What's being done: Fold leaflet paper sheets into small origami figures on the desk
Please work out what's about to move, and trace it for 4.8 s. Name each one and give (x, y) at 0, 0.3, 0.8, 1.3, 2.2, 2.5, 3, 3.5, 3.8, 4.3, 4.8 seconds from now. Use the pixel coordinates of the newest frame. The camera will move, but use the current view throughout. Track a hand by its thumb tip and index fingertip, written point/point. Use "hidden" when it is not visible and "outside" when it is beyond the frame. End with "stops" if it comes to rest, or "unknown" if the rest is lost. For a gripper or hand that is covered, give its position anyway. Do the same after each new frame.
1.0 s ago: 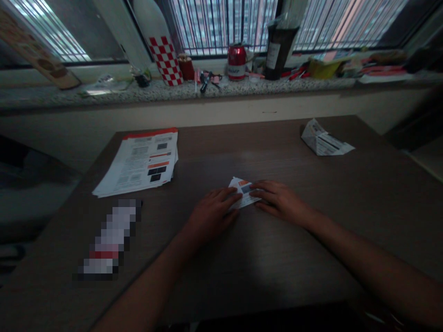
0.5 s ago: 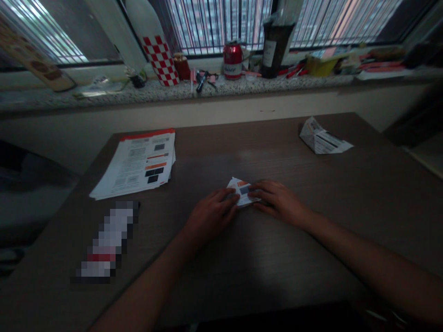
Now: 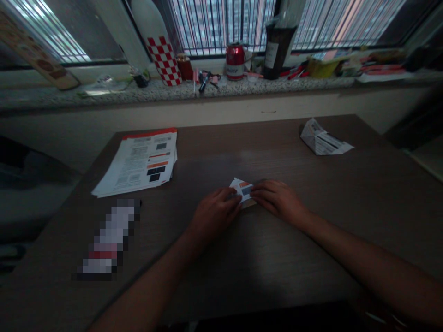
left hand: (239, 206)/(242, 199) (236, 202)/(240, 198) (233, 197)/(237, 194) (235, 196)/(239, 193) (230, 199)/(243, 192) (227, 194)/(236, 188) (223, 193)/(229, 189) (223, 194)/(230, 189) (222, 193)/(226, 187) (224, 195)/(228, 191) (224, 198)/(231, 193)
right hand: (256, 200)/(250, 196) (255, 200)/(251, 194) (258, 203)/(249, 190) (252, 207)/(245, 195) (254, 204)/(245, 199) (254, 204)/(249, 200) (257, 202)/(251, 197) (260, 198)/(250, 192) (261, 200)/(251, 193) (263, 193)/(261, 187) (265, 193)/(256, 187)

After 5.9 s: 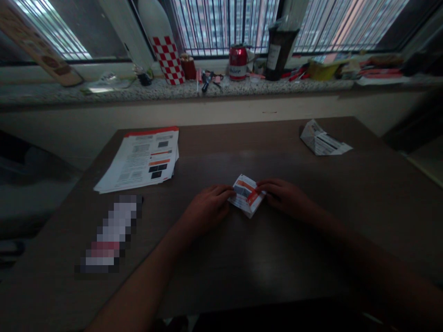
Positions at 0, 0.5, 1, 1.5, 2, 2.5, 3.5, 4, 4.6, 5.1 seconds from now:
left hand: (226, 205)/(237, 196) (234, 204)/(240, 194) (234, 205)/(241, 194) (233, 209)/(245, 195) (240, 207)/(245, 191) (242, 208)/(245, 191) (241, 208)/(246, 191) (240, 214)/(247, 206) stops
right hand: (267, 197)/(255, 192) (263, 199)/(255, 193) (262, 200)/(254, 195) (260, 202)/(252, 197) (258, 204)/(252, 199) (258, 204)/(252, 200) (257, 207)/(248, 203) (258, 208)/(248, 200) (255, 213)/(247, 207) (249, 212)/(250, 209)

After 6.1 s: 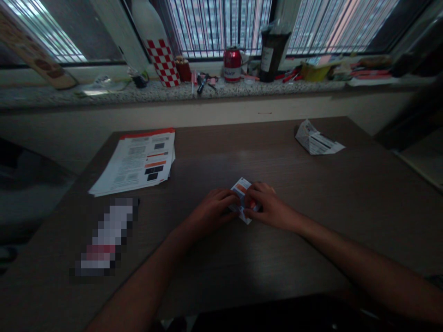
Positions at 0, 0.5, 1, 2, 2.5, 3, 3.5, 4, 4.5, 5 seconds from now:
folded white leaflet with red-orange stripes: (244, 200) (244, 200) (244, 198) (241, 190) (242, 190) (243, 191) (244, 194) stops
left hand: (237, 214)/(241, 207) (237, 213)/(241, 206) (236, 212)/(244, 205) (240, 225)/(249, 205) (240, 224)/(248, 205) (238, 218)/(249, 204) (237, 216)/(245, 205) (238, 210)/(242, 207) (231, 197)/(235, 194) (227, 192)/(230, 186)
right hand: (245, 212)/(246, 207) (247, 213)/(245, 208) (253, 205)/(248, 202) (254, 221)/(241, 191) (255, 221)/(242, 191) (256, 214)/(243, 192) (254, 213)/(246, 199) (256, 216)/(246, 199) (261, 197)/(252, 194) (258, 189)/(254, 180)

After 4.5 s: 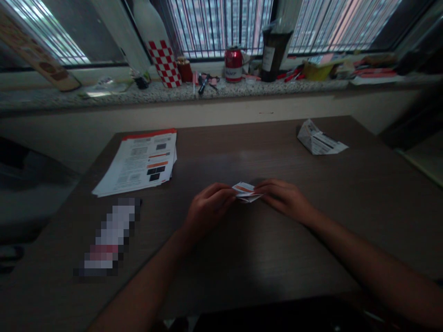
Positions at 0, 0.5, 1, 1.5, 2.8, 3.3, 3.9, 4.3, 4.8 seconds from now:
folded white leaflet with red-orange stripes: (246, 192) (246, 195) (246, 204) (246, 204) (247, 206) stops
left hand: (232, 198)/(237, 195) (228, 193)/(232, 187) (231, 198)/(236, 194) (236, 202)/(238, 195) (235, 205)/(245, 190) (235, 205)/(245, 190) (234, 203)/(235, 191) (234, 203)/(241, 191) (245, 215)/(244, 196)
right hand: (263, 198)/(254, 194) (260, 189)/(255, 180) (254, 196)/(249, 190) (249, 200)/(246, 189) (253, 194)/(246, 188) (255, 193)/(246, 189) (252, 198)/(242, 188) (250, 203)/(238, 191) (250, 203)/(238, 191)

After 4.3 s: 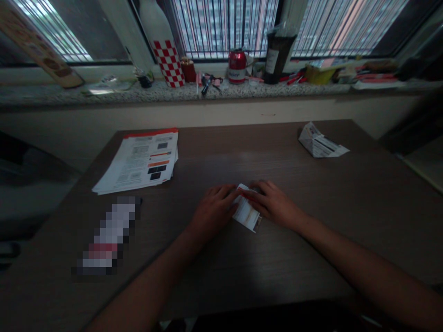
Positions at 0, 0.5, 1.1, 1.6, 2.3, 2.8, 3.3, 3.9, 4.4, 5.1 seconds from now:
folded white leaflet with red-orange stripes: (247, 207) (247, 209) (245, 206) (244, 205) (237, 194) (238, 189) (240, 192) (244, 197) stops
left hand: (235, 204)/(242, 192) (245, 216)/(245, 197) (243, 214)/(242, 193) (245, 218)/(242, 192) (228, 202)/(236, 191) (242, 212)/(242, 195) (236, 206)/(240, 198) (236, 209)/(240, 203) (232, 205)/(232, 206) (229, 197)/(228, 198)
right hand: (251, 204)/(239, 192) (251, 204)/(239, 191) (251, 203)/(242, 186) (251, 205)/(242, 185) (254, 207)/(246, 192) (254, 209)/(246, 197) (255, 212)/(247, 199) (256, 203)/(249, 198) (255, 199)/(252, 199) (245, 185)/(249, 186)

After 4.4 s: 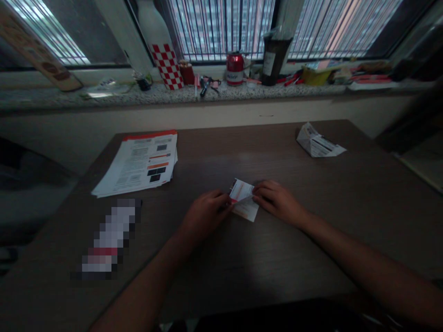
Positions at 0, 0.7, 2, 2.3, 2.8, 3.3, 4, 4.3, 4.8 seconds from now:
folded white leaflet with red-orange stripes: (244, 200) (244, 200) (248, 207) (245, 206) (244, 210) (245, 207) stops
left hand: (232, 206)/(232, 206) (229, 198)/(227, 199) (233, 199)/(233, 196) (234, 196)/(234, 191) (235, 198)/(235, 194) (234, 193)/(233, 191) (231, 189)/(232, 187) stops
right hand: (255, 199)/(252, 199) (244, 185)/(249, 186) (248, 189)/(250, 183) (252, 189)/(256, 184) (252, 192)/(250, 193) (254, 189)/(253, 190) stops

